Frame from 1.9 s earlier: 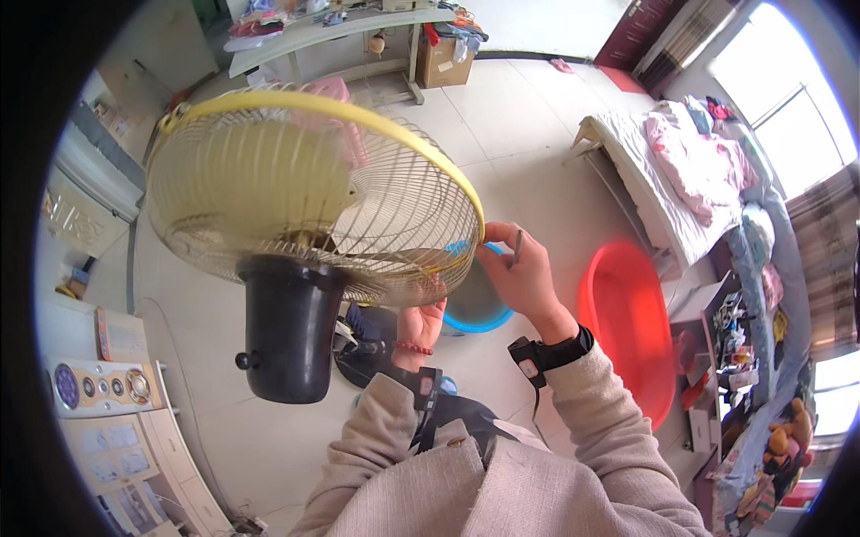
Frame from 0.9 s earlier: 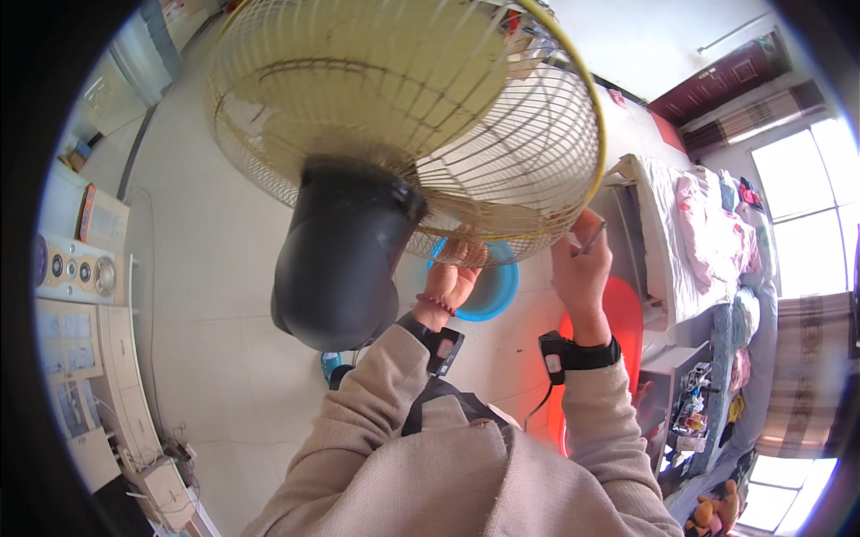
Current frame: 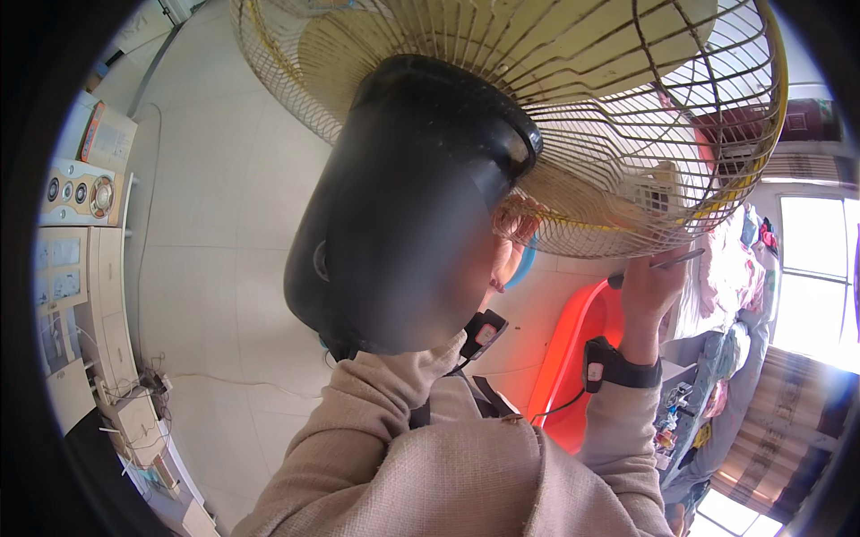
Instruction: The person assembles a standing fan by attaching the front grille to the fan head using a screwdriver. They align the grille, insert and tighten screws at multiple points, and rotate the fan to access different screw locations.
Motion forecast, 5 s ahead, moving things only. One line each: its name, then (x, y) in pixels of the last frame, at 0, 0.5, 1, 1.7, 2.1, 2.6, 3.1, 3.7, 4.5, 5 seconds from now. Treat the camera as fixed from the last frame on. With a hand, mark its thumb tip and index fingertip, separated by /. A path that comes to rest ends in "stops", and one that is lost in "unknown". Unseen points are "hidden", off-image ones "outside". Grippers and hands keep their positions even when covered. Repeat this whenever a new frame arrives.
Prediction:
standing fan with yellow-rimmed wire grille: (464, 107) (473, 96) (489, 98) (496, 101) (487, 90) (481, 91) (479, 91) (479, 90) (451, 95) (442, 88)
black-handled screwdriver: (661, 266) (665, 269) (674, 271) (664, 274) (665, 273) (664, 267) (663, 267) (666, 263) (684, 254) (715, 227)
left hand: (515, 211)/(517, 198) (520, 209)/(522, 199) (521, 212)/(525, 203) (523, 218)/(524, 205) (521, 230)/(526, 205) (482, 214)/(534, 199) (478, 204)/(535, 198) (487, 197)/(527, 187) (479, 191)/(521, 189) (470, 195)/(520, 190)
right hand: (644, 233)/(654, 220) (649, 235)/(660, 219) (652, 250)/(676, 223) (645, 248)/(662, 224) (647, 241)/(660, 228) (642, 235)/(655, 220) (642, 234)/(655, 218) (647, 230)/(657, 215) (675, 208)/(681, 182) (701, 186)/(701, 160)

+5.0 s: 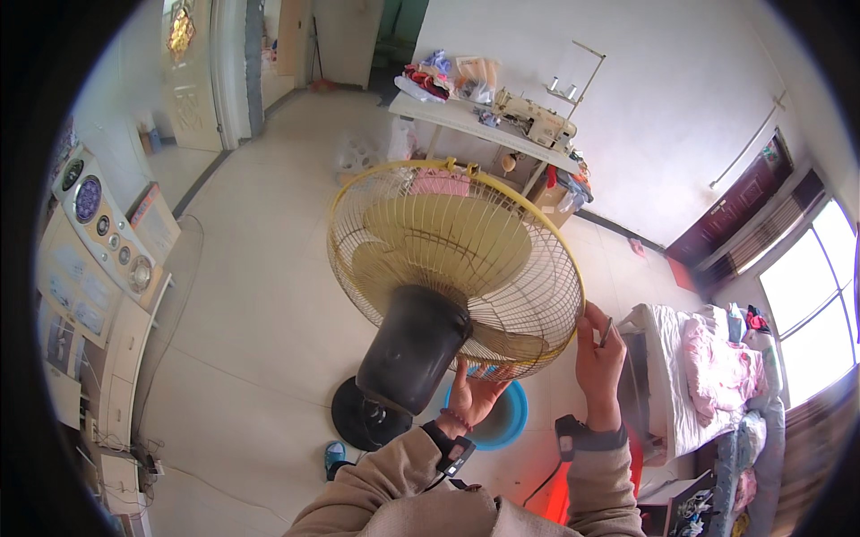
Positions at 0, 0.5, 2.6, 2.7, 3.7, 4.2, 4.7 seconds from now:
black-handled screwdriver: (603, 340) (648, 326) (546, 182) (546, 181) (541, 192) stops
left hand: (459, 358)/(494, 354) (358, 393)/(360, 398) (467, 191)/(478, 179) (472, 192)/(482, 178) (485, 195)/(492, 182) (486, 196)/(480, 186) (489, 199)/(482, 188)
right hand: (586, 320)/(586, 305) (621, 310)/(623, 297) (505, 191)/(512, 193) (504, 190)/(511, 193) (500, 195)/(504, 193) (502, 195)/(507, 194) (505, 197)/(512, 199)

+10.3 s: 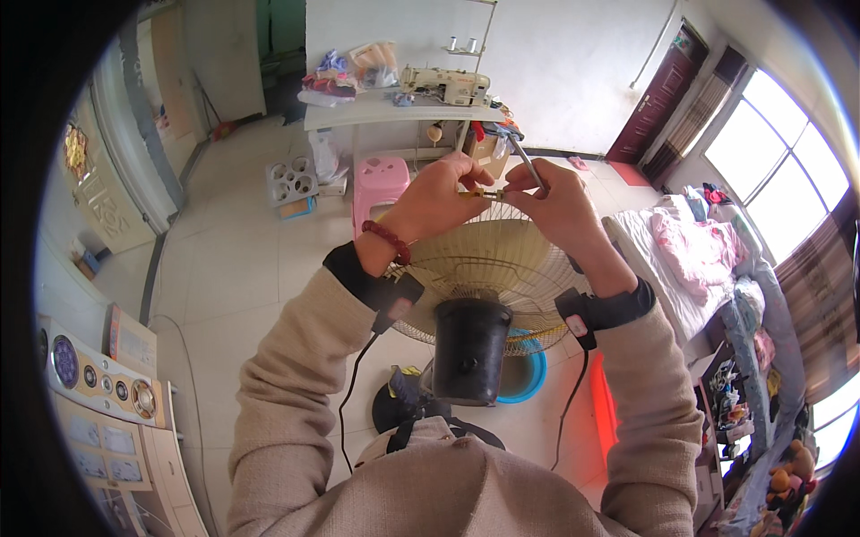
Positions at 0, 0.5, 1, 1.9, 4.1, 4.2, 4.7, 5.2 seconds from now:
standing fan with yellow-rimmed wire grille: (474, 290) (473, 290) (471, 290) (474, 291) (481, 296) (479, 296) (480, 294) (495, 291)
black-handled screwdriver: (543, 188) (536, 188) (536, 189) (544, 188) (543, 184) (544, 184) (547, 180) (665, 266)
left hand: (485, 202)/(482, 186) (485, 200)/(484, 190) (475, 195)/(476, 187) (482, 195)/(481, 187) (492, 190)/(490, 185) (493, 190)/(490, 185) (501, 216)/(504, 185) (464, 176)/(469, 173)
right hand: (509, 195)/(511, 180) (508, 195)/(512, 180) (510, 195)/(513, 179) (516, 198)/(519, 188) (506, 189)/(515, 181) (506, 189)/(515, 182) (512, 182)/(517, 178) (645, 242)/(635, 233)

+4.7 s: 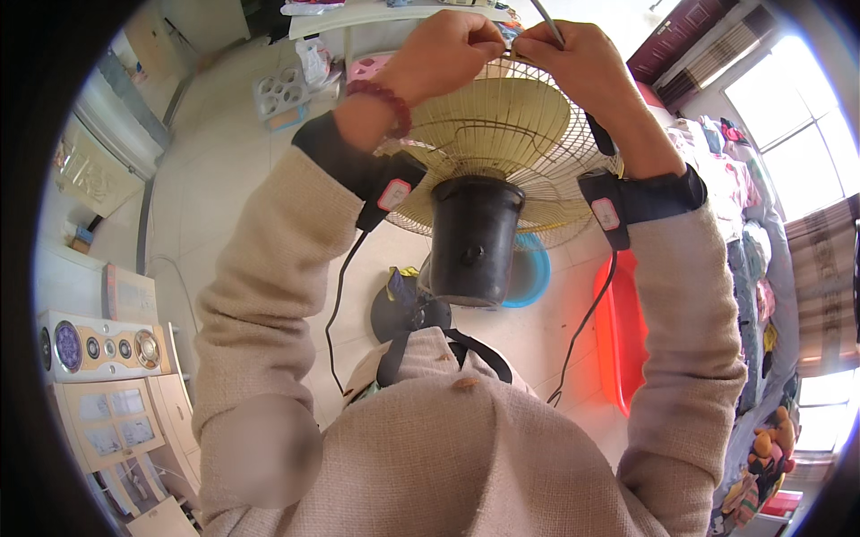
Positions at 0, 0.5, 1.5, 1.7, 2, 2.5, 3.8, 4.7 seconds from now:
standing fan with yellow-rimmed wire grille: (481, 170) (499, 171) (464, 182) (472, 180) (478, 179) (482, 175) (520, 164) (526, 168)
black-handled screwdriver: (563, 47) (699, 168) (531, 237) (532, 241) (534, 237) (539, 246) (613, 198) (626, 191)
left hand: (508, 76)/(510, 47) (461, 37)/(468, 35) (360, 10)/(365, 8) (372, 16)/(371, 15) (386, 23)/(385, 21) (426, 34)/(429, 30) (464, 44)/(456, 38) (460, 37)/(457, 38)
right hand: (521, 44)/(527, 45) (679, 134)/(667, 123) (521, 227)/(523, 215) (525, 230)/(525, 221) (529, 233)/(532, 218) (534, 237)/(536, 220) (598, 179)/(605, 163) (611, 176)/(619, 156)

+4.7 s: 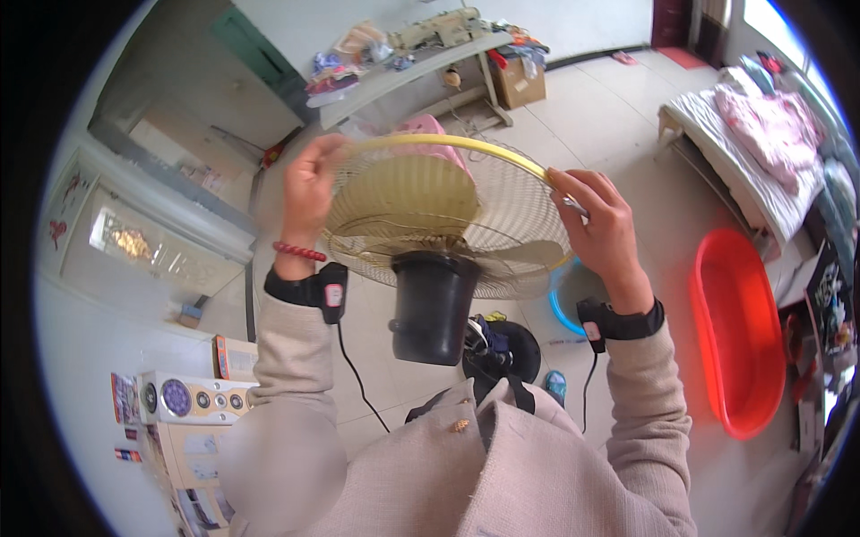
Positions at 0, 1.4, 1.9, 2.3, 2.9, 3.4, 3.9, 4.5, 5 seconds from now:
standing fan with yellow-rimmed wire grille: (441, 239) (426, 243) (422, 244) (442, 238) (442, 241) (440, 239) (419, 244) (406, 245) (403, 247)
black-handled screwdriver: (582, 212) (576, 181) (583, 185) (609, 224) (604, 249) (601, 244) (487, 157) (401, 124) (406, 126)
left hand: (341, 149)/(348, 145) (351, 149)/(359, 145) (354, 143)/(362, 140) (346, 144)/(353, 140) (348, 145)/(354, 138) (347, 146)/(352, 142) (360, 140)/(365, 137) (344, 155)/(349, 129) (356, 156)/(356, 145)
right hand: (560, 200)/(552, 174) (548, 178)/(534, 156) (552, 179)/(540, 161) (581, 222)/(574, 202) (584, 241)/(582, 230) (586, 238)/(584, 225) (458, 156)/(444, 134) (382, 141)/(392, 129) (387, 140)/(386, 130)

